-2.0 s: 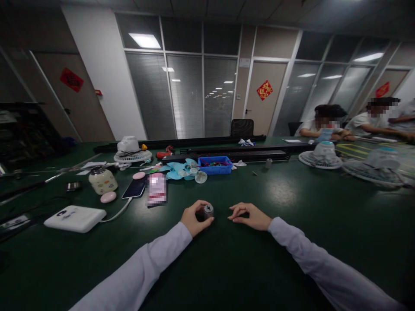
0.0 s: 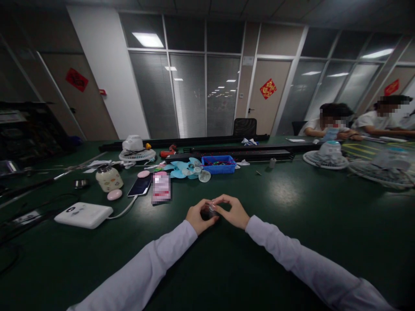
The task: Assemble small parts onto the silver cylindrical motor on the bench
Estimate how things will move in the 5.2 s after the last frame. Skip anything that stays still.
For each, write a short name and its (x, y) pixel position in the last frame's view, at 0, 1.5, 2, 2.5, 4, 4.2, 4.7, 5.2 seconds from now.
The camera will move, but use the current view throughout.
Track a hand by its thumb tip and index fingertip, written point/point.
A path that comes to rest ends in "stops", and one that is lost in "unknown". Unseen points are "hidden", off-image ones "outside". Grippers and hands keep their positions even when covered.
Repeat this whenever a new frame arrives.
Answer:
right hand: (213, 207)/(213, 205) (231, 214)/(230, 204) (212, 208)/(212, 198) (213, 208)/(215, 196) (238, 228)/(236, 217) (241, 233)/(235, 219) (213, 205)/(212, 203) (212, 205)/(210, 204)

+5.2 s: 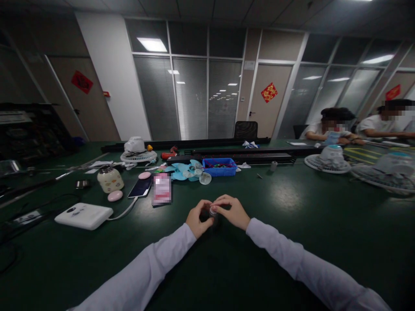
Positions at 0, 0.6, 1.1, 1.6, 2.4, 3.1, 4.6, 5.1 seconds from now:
left hand: (212, 219)/(214, 207) (209, 216)/(212, 204) (213, 211)/(216, 208) (216, 210)/(218, 208) (215, 206)/(217, 207) (196, 225)/(198, 218) (217, 209)/(221, 209) (217, 208)/(221, 208)
right hand: (212, 208)/(211, 207) (211, 209)/(209, 208) (212, 224)/(211, 207) stops

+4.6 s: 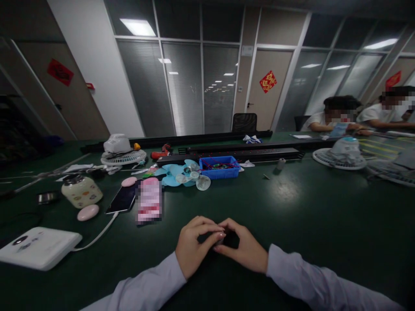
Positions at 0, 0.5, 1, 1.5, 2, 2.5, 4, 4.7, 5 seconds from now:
silver cylindrical motor: (220, 238) (219, 238) (219, 238) (219, 237) (219, 234) (220, 229) stops
left hand: (220, 232)/(225, 231) (220, 231)/(225, 230) (220, 232)/(223, 226) (220, 232)/(217, 221) (194, 243)/(187, 238) (195, 237)/(188, 229) (228, 223)/(216, 214) (203, 234)/(192, 228) (196, 261)/(194, 250)
right hand: (215, 250)/(215, 235) (215, 250)/(215, 235) (215, 252)/(216, 234) (215, 252)/(216, 235) (216, 248)/(216, 230) (218, 241)/(217, 225) stops

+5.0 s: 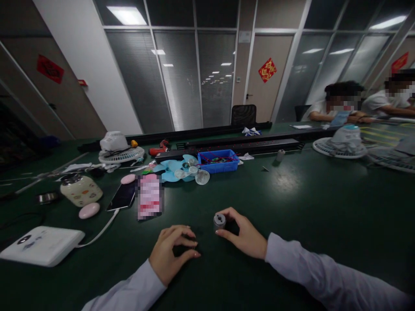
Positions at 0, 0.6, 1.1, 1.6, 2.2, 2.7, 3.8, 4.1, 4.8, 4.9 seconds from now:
left hand: (196, 253)/(194, 243) (211, 220)/(205, 211) (218, 217)/(213, 209) (221, 218)/(213, 203) (203, 230)/(194, 225) (198, 242)/(194, 235) (218, 218)/(212, 207) (222, 216)/(211, 207) (194, 243)/(186, 235) (192, 247)/(188, 238)

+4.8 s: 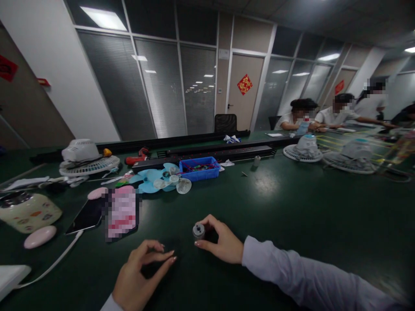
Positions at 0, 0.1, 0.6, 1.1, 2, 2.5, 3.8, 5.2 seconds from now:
left hand: (173, 257)/(164, 249) (171, 263)/(166, 253) (184, 234)/(173, 229) (198, 226)/(191, 218) (202, 224)/(189, 219) (194, 222)/(188, 221) (197, 227)/(193, 218) (204, 245)/(197, 221)
right hand: (196, 247)/(197, 229) (196, 246)/(197, 229) (196, 246)/(197, 229) (197, 245)/(199, 231) (197, 246)/(198, 230) (197, 245)/(198, 230) (197, 245)/(198, 232) (216, 234)/(212, 233)

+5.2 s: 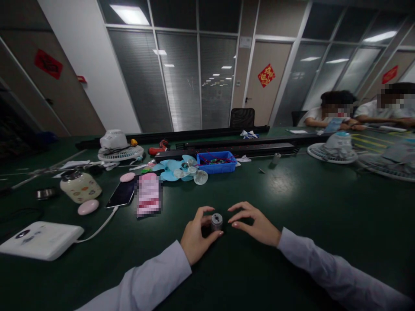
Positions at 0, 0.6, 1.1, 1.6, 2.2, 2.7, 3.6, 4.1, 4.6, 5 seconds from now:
small dark screw: hidden hidden hidden hidden hidden hidden hidden (230, 214) (214, 216) (215, 216)
right hand: (232, 225)/(229, 223) (244, 237)/(237, 231) (218, 217)/(214, 212) (215, 223)/(213, 213) (216, 218)/(213, 209) (215, 218)/(210, 206) (248, 241)/(246, 234) (233, 220)/(234, 214) (214, 220)/(215, 215) (214, 222)/(216, 211)

